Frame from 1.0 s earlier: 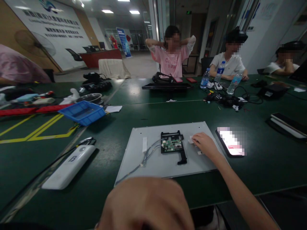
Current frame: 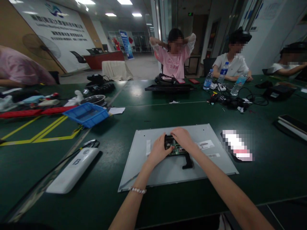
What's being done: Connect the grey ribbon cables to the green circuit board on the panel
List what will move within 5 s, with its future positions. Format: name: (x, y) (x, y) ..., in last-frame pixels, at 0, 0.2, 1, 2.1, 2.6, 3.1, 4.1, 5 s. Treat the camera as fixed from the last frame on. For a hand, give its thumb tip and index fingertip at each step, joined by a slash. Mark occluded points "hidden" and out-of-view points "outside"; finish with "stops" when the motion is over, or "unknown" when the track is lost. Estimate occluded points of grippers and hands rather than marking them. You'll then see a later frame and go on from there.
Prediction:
short white tape strip: hidden hidden hidden (194, 146) (191, 145) (189, 147) stops
left hand: (172, 147)/(166, 133) (172, 147)/(166, 133) (172, 147)/(166, 133) (175, 146)/(176, 134) (181, 149)/(185, 141) (184, 152)/(188, 146) (184, 154)/(189, 149) (154, 139)/(155, 130)
right hand: (173, 135)/(171, 136) (173, 136)/(171, 137) (173, 137)/(171, 138) (196, 144)/(194, 144) (194, 145)/(189, 141) (191, 147)/(189, 136) (192, 148)/(189, 148) (195, 145)/(192, 145)

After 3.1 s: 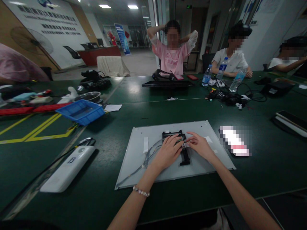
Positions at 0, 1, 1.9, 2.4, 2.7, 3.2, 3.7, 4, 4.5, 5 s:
long white tape strip: (146, 144) (146, 144) (146, 144) (146, 146) (146, 145) (153, 149) stops
left hand: (181, 149)/(186, 143) (182, 151)/(186, 147) (151, 137)/(151, 127) (145, 139)/(147, 138) (145, 141)/(147, 139) (149, 144)/(149, 143) (149, 142)/(151, 141) (149, 142)/(151, 141) (148, 145)/(150, 144) (148, 144)/(150, 144)
right hand: (189, 144)/(187, 133) (189, 145)/(186, 145) (192, 142)/(189, 142) (192, 142)/(189, 143) (193, 141)/(189, 141) (192, 141)/(187, 140) (184, 140)/(176, 138) (172, 144)/(165, 143) (165, 157)/(158, 153) (159, 156)/(158, 156)

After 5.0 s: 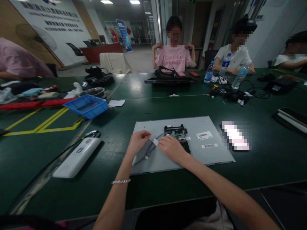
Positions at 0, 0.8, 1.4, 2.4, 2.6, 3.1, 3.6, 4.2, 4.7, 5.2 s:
long white tape strip: (154, 141) (155, 141) (153, 139) (154, 137) (154, 137) (149, 133) stops
short white tape strip: (188, 139) (188, 139) (188, 139) (188, 137) (188, 137) (198, 134) stops
small white tape square: hidden hidden hidden hidden hidden hidden hidden (188, 119) (192, 125) (187, 123)
grey ribbon cable bundle: (143, 158) (132, 166) (135, 164) (143, 157) stops
left hand: (150, 137)/(151, 136) (153, 144)/(155, 140) (155, 145)/(156, 144) (165, 147)/(164, 141) (162, 148)/(164, 147) (149, 144)/(153, 145) (168, 128)/(168, 127) (186, 122)/(185, 123) (177, 131)/(175, 119) (173, 145)/(167, 123)
right hand: (161, 147)/(159, 147) (160, 148)/(159, 147) (160, 149)/(160, 149) (191, 139)/(188, 134) (190, 139)/(188, 138) (198, 133)/(196, 134) (199, 133)/(196, 132) (199, 133)/(196, 132) (199, 129)/(196, 125) (188, 124)/(186, 124)

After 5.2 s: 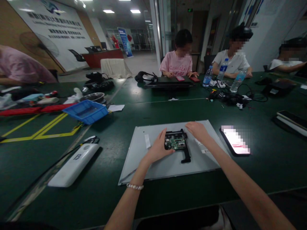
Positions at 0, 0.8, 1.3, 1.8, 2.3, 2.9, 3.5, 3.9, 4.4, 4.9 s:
short white tape strip: (198, 142) (198, 142) (198, 142) (197, 139) (191, 141) (188, 142) stops
small white tape square: (188, 128) (167, 131) (169, 131) (169, 131) hidden hidden hidden hidden hidden hidden
left hand: (174, 150)/(167, 128) (173, 150)/(166, 128) (173, 150)/(167, 128) (173, 150)/(167, 128) (181, 149)/(183, 135) (185, 149)/(189, 143) (185, 147)/(187, 139) (150, 135)/(151, 129) (157, 135)/(159, 129) (180, 145)/(188, 142)
right hand: (189, 129)/(186, 129) (171, 132)/(170, 133) (204, 138)/(201, 133) (201, 140)/(198, 137) (194, 140)/(192, 140) (190, 141)/(188, 142) (193, 140)/(190, 139) (193, 142)/(190, 140) (192, 141)/(190, 140) (190, 142)/(188, 141)

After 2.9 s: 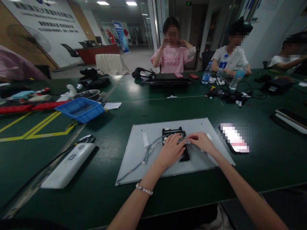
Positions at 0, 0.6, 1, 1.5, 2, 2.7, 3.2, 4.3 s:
long white tape strip: (145, 139) (145, 139) (145, 139) (145, 139) (145, 139) (146, 140) (146, 141) (150, 146)
left hand: (184, 148)/(188, 142) (184, 146)/(186, 138) (148, 134)/(149, 128) (155, 133)/(157, 127) (179, 144)/(186, 141) (161, 132)/(165, 126) (145, 136)/(147, 134) (146, 144)/(149, 140)
right hand: (189, 140)/(187, 140) (192, 139)/(189, 138) (192, 141)/(189, 139) (191, 139)/(189, 139) (189, 140)/(187, 140) (192, 139)/(189, 139) (193, 140)/(189, 140) (157, 156)/(157, 157)

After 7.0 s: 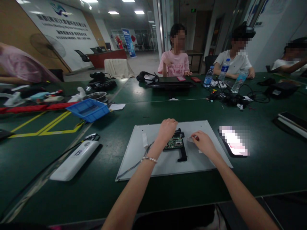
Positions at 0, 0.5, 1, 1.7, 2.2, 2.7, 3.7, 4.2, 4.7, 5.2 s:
short white tape strip: (190, 140) (191, 139) (190, 139) hidden hidden hidden (187, 140) stops
small white tape square: (177, 124) (186, 128) (186, 128) (179, 126) (165, 129) (167, 129) hidden hidden hidden hidden
left hand: (176, 127)/(177, 127) (180, 130)/(181, 126) (170, 144)/(165, 128) (170, 148)/(163, 127) (170, 149)/(163, 127) (171, 150)/(165, 126) (179, 149)/(182, 140) (180, 149)/(185, 142) (180, 147)/(184, 142) (154, 132)/(155, 125)
right hand: (194, 138)/(192, 138) (194, 137)/(191, 137) (199, 121)/(208, 109) (180, 127)/(178, 126) (169, 131)/(168, 132) (174, 130)/(170, 128) (190, 139)/(189, 138) (186, 140)/(185, 139) (186, 141)/(184, 140) (190, 139)/(186, 138)

